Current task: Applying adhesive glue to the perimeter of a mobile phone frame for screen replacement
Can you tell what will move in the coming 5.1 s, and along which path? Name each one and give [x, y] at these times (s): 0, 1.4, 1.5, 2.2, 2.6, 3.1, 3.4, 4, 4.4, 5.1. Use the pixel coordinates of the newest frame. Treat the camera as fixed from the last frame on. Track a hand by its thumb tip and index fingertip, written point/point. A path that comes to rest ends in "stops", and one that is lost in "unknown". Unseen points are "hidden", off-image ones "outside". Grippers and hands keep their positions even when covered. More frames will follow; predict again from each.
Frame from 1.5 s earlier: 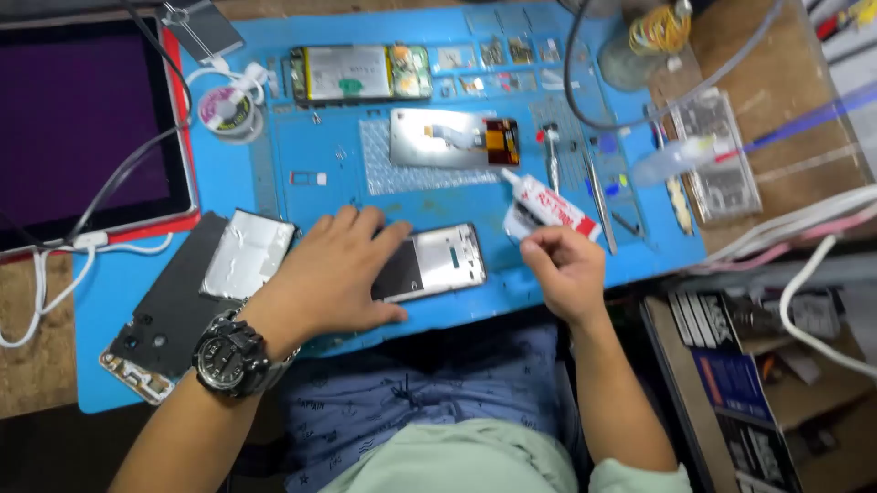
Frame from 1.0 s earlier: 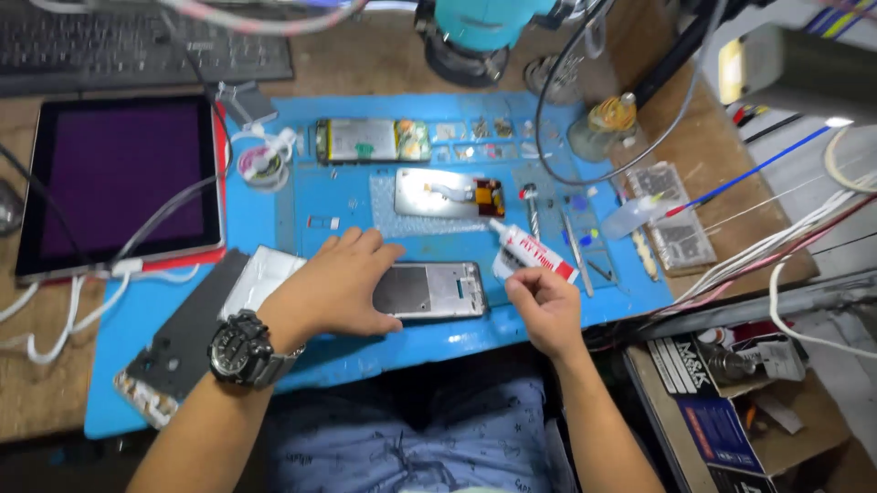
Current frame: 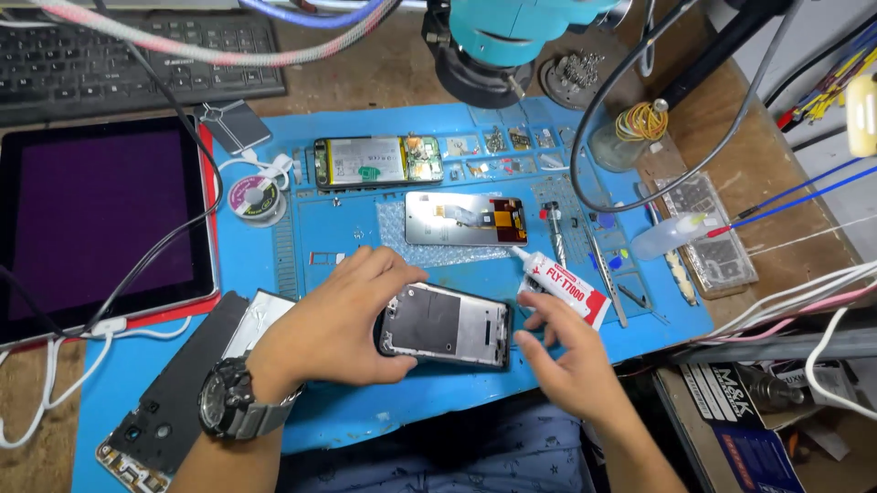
black and silver phone frame: [444, 326] [465, 328] stops
red and white glue tube: [565, 286] [582, 300] [589, 305] [594, 319] [588, 305] [633, 306] [549, 325] [499, 241] [505, 248] [513, 265]
small white glue cap: [521, 253] [528, 262] [518, 278] [531, 310] hidden hidden hidden hidden hidden hidden
white wipe with black stain: [534, 290] [534, 290] [534, 290] [534, 290] [534, 290] [534, 290] [534, 290] [553, 292] [609, 285] [584, 303]
left hand: [409, 364]/[429, 284] [433, 375]/[436, 285] [355, 346]/[382, 274] [270, 378]/[220, 354] [263, 378]/[218, 359] [484, 286]/[490, 271] [507, 355]/[514, 313] [472, 286]/[469, 252] [478, 286]/[474, 252] [477, 304]/[480, 265]
right hand: [522, 335]/[518, 295] [582, 317]/[594, 309] [604, 318]/[617, 309] [613, 315]/[611, 339] [610, 308]/[607, 330] [660, 301]/[650, 296] [578, 311]/[562, 309] [559, 309]/[588, 286] [624, 292]/[636, 284] [600, 290]/[592, 283]

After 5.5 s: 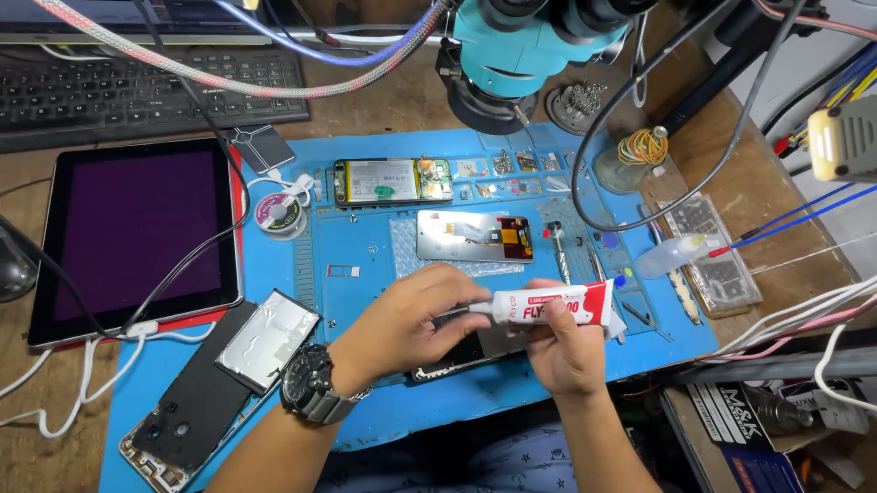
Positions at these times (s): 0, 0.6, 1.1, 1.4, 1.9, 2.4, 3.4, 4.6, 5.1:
black and silver phone frame: [469, 349] [469, 349] [469, 349] [469, 349] [476, 328] [469, 330] [479, 302] stops
red and white glue tube: [550, 305] [545, 298] [552, 272] [561, 294] [577, 305] [563, 309] [517, 320] stops
small white glue cap: [480, 308] [467, 293] [350, 226] [342, 233] [330, 243] stops
left hand: [486, 319]/[491, 296] [472, 291]/[463, 292] [344, 229]/[350, 222] [316, 252]/[319, 247] [472, 352]/[464, 308] [432, 378]/[426, 302] [444, 345]/[461, 251] stops
right hand: [553, 308]/[543, 284] [547, 299]/[535, 272] [551, 272]/[540, 250] [560, 296]/[549, 274] [602, 300]/[574, 286] [572, 307]/[555, 289] [518, 324]/[517, 302] [515, 328]/[522, 310] [515, 329]/[523, 314]

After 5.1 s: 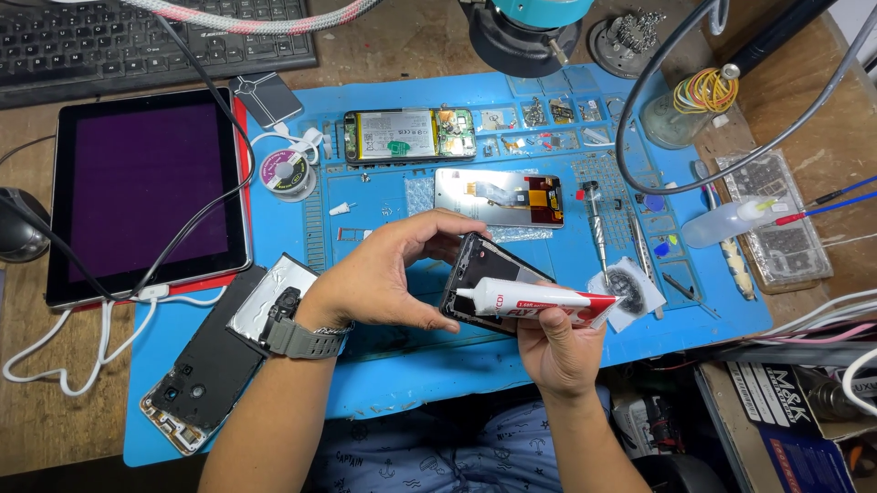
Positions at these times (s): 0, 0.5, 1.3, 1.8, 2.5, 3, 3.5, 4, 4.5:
red and white glue tube: [541, 303] [540, 305] [539, 309] [537, 311] [534, 313] [534, 314] [577, 302] [548, 276] [552, 268]
left hand: [459, 332]/[481, 227] [458, 332]/[482, 227] [457, 332]/[480, 227] [457, 333]/[480, 228] [457, 332]/[480, 227] [457, 330]/[480, 227] [461, 336]/[486, 228] [452, 270]/[473, 206] [455, 262]/[476, 204]
right hand: [540, 308]/[551, 291] [542, 310]/[549, 293] [544, 315]/[546, 294] [543, 319]/[547, 298] [541, 323]/[548, 300] [541, 322]/[546, 299] [584, 306]/[590, 285] [552, 283]/[570, 265] [540, 278]/[561, 256]

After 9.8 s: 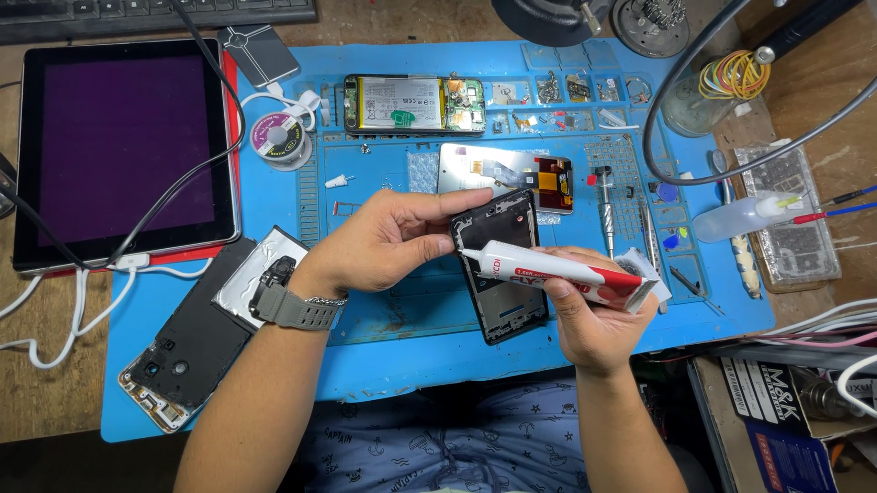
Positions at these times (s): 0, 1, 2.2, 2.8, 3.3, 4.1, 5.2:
red and white glue tube: [562, 273] [561, 281] [562, 287] [564, 291] [563, 294] [565, 301] [565, 311]
right hand: [548, 284]/[565, 259] [546, 288]/[563, 266] [548, 294]/[566, 272] [551, 298]/[567, 276] [552, 302]/[567, 280] [552, 308]/[565, 290] [552, 317]/[564, 299]

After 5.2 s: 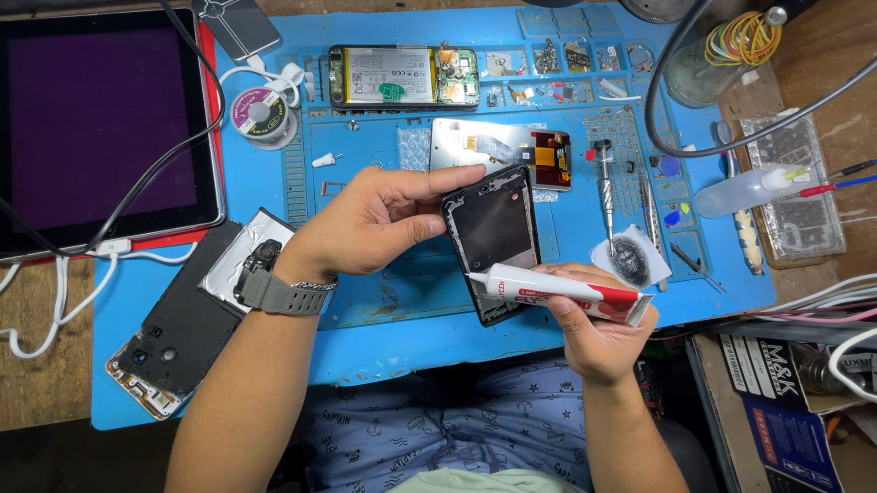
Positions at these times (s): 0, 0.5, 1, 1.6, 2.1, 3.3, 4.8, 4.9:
red and white glue tube: [563, 292] [563, 295] [563, 298] [565, 302] [566, 305] [567, 312] [569, 323] [569, 323]
right hand: [549, 299]/[562, 280] [551, 301]/[563, 282] [552, 304]/[563, 286] [552, 308]/[563, 290] [553, 312]/[563, 293] [553, 316]/[565, 299] [556, 326]/[564, 311] [555, 327]/[564, 312]

